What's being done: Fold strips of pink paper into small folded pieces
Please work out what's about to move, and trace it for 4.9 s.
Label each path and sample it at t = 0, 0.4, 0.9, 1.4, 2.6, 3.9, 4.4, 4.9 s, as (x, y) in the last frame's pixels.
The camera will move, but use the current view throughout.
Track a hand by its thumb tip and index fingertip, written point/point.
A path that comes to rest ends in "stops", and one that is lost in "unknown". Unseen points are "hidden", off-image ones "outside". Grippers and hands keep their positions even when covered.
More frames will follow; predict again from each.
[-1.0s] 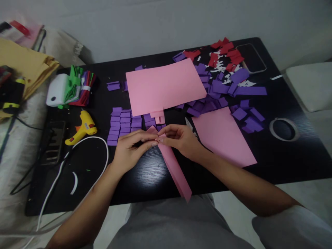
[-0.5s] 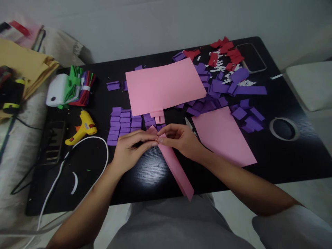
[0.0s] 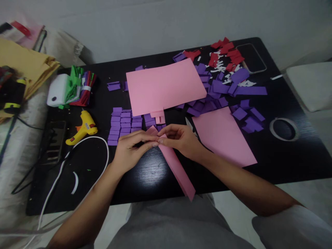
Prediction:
long pink paper strip: (176, 168) (176, 169) (176, 168) (176, 168) (170, 164) (162, 194) stops
left hand: (157, 144)/(159, 141) (156, 143)/(158, 140) (151, 137)/(152, 136) (154, 138)/(151, 144) (140, 138)/(141, 142) (151, 190)/(154, 188) (156, 206)/(163, 200) (156, 203)/(163, 197)
right hand: (157, 142)/(158, 137) (157, 141)/(158, 136) (157, 141)/(159, 135) (156, 139)/(156, 136) (150, 154)/(154, 158) (174, 210)/(168, 206) (176, 205)/(167, 201) (173, 197)/(163, 189)

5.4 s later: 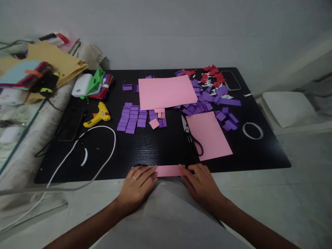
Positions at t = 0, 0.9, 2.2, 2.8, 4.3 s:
long pink paper strip: (163, 171) (153, 153) (150, 153) (146, 157) (158, 102)
left hand: (154, 178)/(158, 175) (161, 166)/(158, 149) (136, 161)/(135, 147) (137, 161)/(133, 150) (156, 77)/(153, 84)
right hand: (184, 175)/(180, 166) (162, 167)/(159, 151) unknown

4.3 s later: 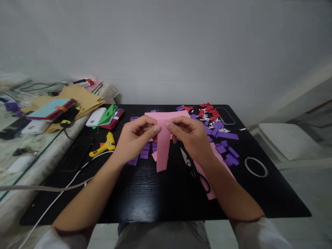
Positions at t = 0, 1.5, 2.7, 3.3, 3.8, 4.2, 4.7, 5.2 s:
long pink paper strip: (163, 145) (151, 163) (151, 155) (144, 153) (144, 152) (144, 154) (143, 157) (142, 159)
left hand: (163, 127)/(160, 129) (162, 126)/(162, 128) (166, 133)/(168, 133) (169, 130)/(164, 138) (167, 130)/(162, 137) (164, 130)/(160, 137) stops
right hand: (165, 124)/(168, 127) (170, 124)/(171, 122) (164, 126)/(168, 122) (166, 126)/(169, 123) (165, 128)/(166, 126) (164, 130)/(165, 128) (166, 131)/(165, 127) (165, 134)/(164, 128)

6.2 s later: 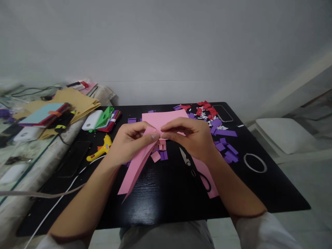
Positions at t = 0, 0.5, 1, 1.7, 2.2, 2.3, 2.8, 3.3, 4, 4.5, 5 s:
long pink paper strip: (139, 160) (140, 161) (145, 152) (142, 156) (150, 147) (155, 138) (149, 110) (166, 141) (170, 145) (169, 154) (173, 160)
left hand: (160, 134)/(159, 137) (162, 134)/(158, 139) (161, 130)/(161, 135) (163, 132)/(158, 138) (166, 137)/(161, 144) (166, 138)/(160, 143) (124, 109)/(121, 112) (160, 130)/(154, 134) (157, 126)/(154, 128) (163, 135)/(159, 139) (159, 132)/(159, 131)
right hand: (161, 136)/(161, 131) (160, 137)/(163, 137) (164, 129)/(167, 132) (164, 127)/(167, 130) (167, 121)/(171, 127) (172, 116)/(175, 122) (181, 112)/(185, 119) (154, 133)/(158, 140) (154, 134)/(162, 138) (158, 130)/(160, 132) (160, 128)/(162, 132)

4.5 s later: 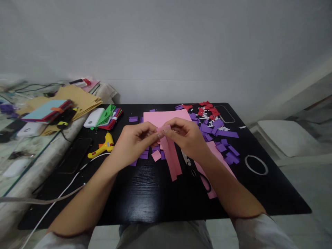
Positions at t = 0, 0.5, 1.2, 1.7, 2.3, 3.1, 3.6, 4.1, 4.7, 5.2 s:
long pink paper strip: (171, 154) (174, 160) (177, 159) (177, 159) (177, 162) (172, 150) (172, 150) (173, 151) (163, 137) (163, 137)
left hand: (165, 134)/(161, 138) (160, 132)/(161, 130) (158, 134)/(160, 131) (156, 130)/(159, 127) (158, 131)/(160, 130) (155, 126)/(153, 130) (152, 122)/(150, 127) (154, 123)/(151, 130) (149, 119)/(145, 123) (156, 123)/(151, 125)
right hand: (160, 129)/(162, 131) (162, 127)/(163, 131) (160, 129)/(160, 136) (160, 128)/(162, 134) (160, 129)/(159, 134) (160, 126)/(159, 134) (156, 129)/(158, 135) (154, 133)/(156, 139) (156, 135)/(159, 142) (155, 138)/(160, 143)

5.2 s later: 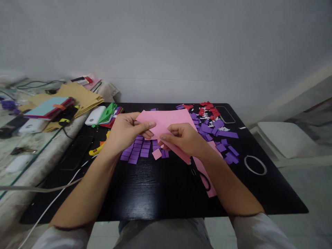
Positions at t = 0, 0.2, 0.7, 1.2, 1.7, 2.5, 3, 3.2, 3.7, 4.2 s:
long pink paper strip: (164, 136) (164, 136) (164, 133) (162, 131) (156, 127) (141, 116) (156, 129) (156, 129) (170, 145) (145, 124)
left hand: (158, 122)/(153, 124) (158, 123)/(153, 124) (163, 126)/(158, 130) (158, 124)/(155, 127) (155, 122)/(154, 128) (148, 117)/(145, 122) (159, 125)/(154, 132) (143, 113)/(141, 119) (157, 123)/(152, 130) (125, 102)/(121, 109)
right hand: (157, 136)/(161, 141) (157, 136)/(161, 141) (160, 132)/(161, 138) (158, 134)/(162, 142) (156, 139)/(161, 145) (160, 136)/(164, 144) (156, 139)/(158, 147) (156, 139)/(159, 147) (154, 142)/(157, 148) (165, 146)/(166, 153)

